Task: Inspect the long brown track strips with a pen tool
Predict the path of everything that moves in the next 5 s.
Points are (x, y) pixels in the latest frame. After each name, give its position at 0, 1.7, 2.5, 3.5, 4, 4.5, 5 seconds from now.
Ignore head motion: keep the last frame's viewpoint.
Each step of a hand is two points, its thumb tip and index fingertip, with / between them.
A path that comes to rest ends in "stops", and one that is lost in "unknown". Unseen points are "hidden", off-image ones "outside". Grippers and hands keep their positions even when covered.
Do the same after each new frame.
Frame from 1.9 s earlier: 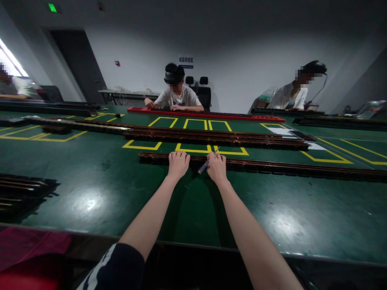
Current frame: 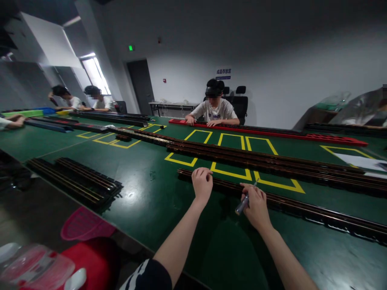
pen tool with translucent handle: (246, 200) (205, 164) (200, 163) (200, 163) (201, 163) (204, 162) (208, 165)
long brown track strip: (284, 205) (240, 189) (241, 193) stops
left hand: (208, 175)/(213, 175) (178, 169)/(184, 170) (178, 168)/(183, 169) (178, 169)/(184, 169) (178, 169)/(184, 170) (181, 168)/(185, 169) (186, 170)/(190, 172)
right hand: (246, 197)/(243, 195) (197, 159)/(194, 166) (193, 161)/(193, 166) (195, 162)/(192, 166) (196, 161)/(193, 166) (198, 160)/(196, 167) (202, 162)/(200, 169)

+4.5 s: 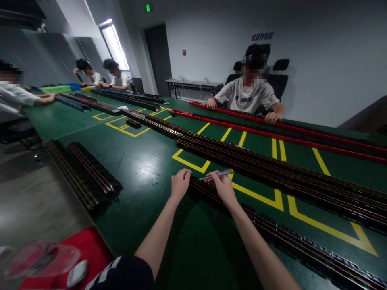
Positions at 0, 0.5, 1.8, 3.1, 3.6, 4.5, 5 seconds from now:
pen tool with translucent handle: (217, 175) (223, 181) (227, 179) (225, 179) (226, 182) (232, 181) (233, 181)
left hand: (188, 173)/(193, 174) (194, 177)/(199, 180) (194, 176)/(197, 181) (198, 177)/(201, 175) stops
right hand: (209, 171)/(205, 178) (214, 177)/(211, 182) (219, 176)/(215, 182) (217, 175)/(214, 181) (218, 178)/(214, 182) (224, 176)/(220, 183) (225, 177)/(221, 183)

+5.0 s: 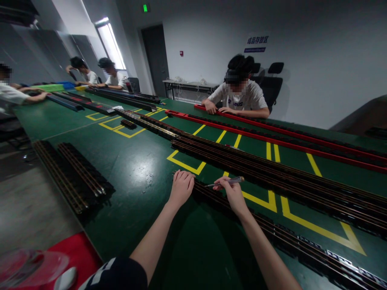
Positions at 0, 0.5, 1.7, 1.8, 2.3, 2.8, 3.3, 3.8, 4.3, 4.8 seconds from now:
pen tool with translucent handle: (227, 182) (226, 182) (234, 189) (232, 188) (222, 180) (226, 180) (229, 180) (229, 180) (230, 180) (232, 178)
long brown track strip: (261, 224) (263, 225) (270, 229) (269, 227) (263, 222) (265, 224) (265, 224) (264, 224) (264, 224) (264, 220)
left hand: (192, 178)/(196, 180) (193, 178)/(196, 180) (199, 182)/(203, 183) (198, 180)/(201, 182) (193, 178)/(197, 176) (196, 180)/(199, 179) (196, 180)/(199, 179) (193, 186)/(201, 179) (194, 185)/(201, 179) (186, 180)/(195, 174)
right hand: (219, 178)/(215, 185) (218, 178)/(215, 185) (225, 185)/(222, 191) (223, 183)/(220, 189) (214, 177)/(211, 182) (220, 178)/(215, 183) (223, 178)/(219, 182) (223, 178)/(219, 183) (224, 178)/(219, 183) (224, 175)/(219, 180)

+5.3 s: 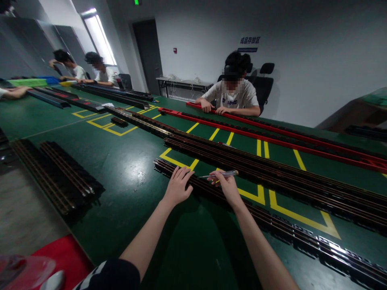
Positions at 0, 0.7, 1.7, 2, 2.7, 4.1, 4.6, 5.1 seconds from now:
pen tool with translucent handle: (221, 174) (222, 175) (227, 177) (226, 176) (223, 174) (230, 177) stops
left hand: (189, 184)/(194, 173) (191, 183)/(195, 175) (191, 183)/(195, 175) (191, 182)/(194, 174) (183, 178)/(191, 171) (194, 184)/(198, 176) stops
right hand: (214, 172)/(209, 176) (215, 172)/(212, 178) (218, 174)/(216, 179) (217, 173)/(215, 178) (212, 170)/(212, 177) (221, 175)/(219, 181) stops

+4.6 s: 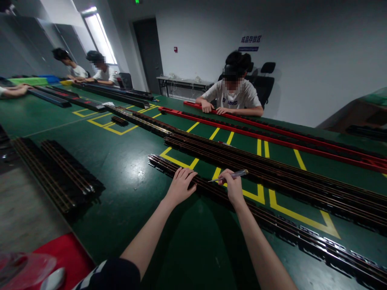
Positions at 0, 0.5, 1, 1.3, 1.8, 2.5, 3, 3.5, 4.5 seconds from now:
left hand: (194, 183)/(198, 175) (194, 184)/(198, 175) (193, 183)/(198, 175) (191, 181)/(196, 173) (181, 176)/(188, 167) (193, 184)/(196, 172) (192, 181)/(195, 172) (187, 177)/(192, 170) (186, 179)/(194, 170)

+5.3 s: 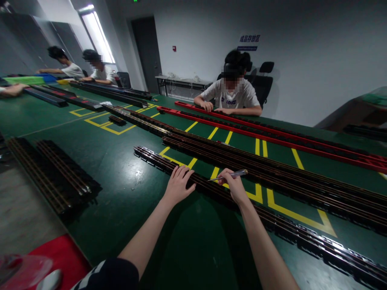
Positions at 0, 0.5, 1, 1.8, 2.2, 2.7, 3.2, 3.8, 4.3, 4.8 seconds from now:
pen tool with translucent handle: (230, 176) (230, 176) (228, 176) (229, 176) (231, 175) (231, 175) (234, 175) (244, 182) (246, 185) (249, 185)
long brown track strip: (250, 209) (250, 210) (250, 210) (251, 210) (251, 210) (252, 211) (254, 210) (263, 217) (269, 220) (268, 220)
left hand: (194, 182)/(194, 172) (194, 181)/(194, 172) (189, 178)/(191, 169) (184, 177)/(191, 168) (187, 180)/(194, 170) (195, 184)/(198, 173) (194, 184)/(198, 173) (208, 192)/(211, 179) (209, 189)/(215, 183) (209, 188)/(215, 183)
right hand: (220, 173)/(220, 179) (219, 172)/(219, 178) (218, 172)/(218, 178) (221, 174)/(219, 179) (223, 173)/(222, 179) (222, 174)/(221, 179) (224, 174)/(223, 179) (231, 178)/(231, 185) (235, 181)/(234, 187) (238, 183)/(237, 188)

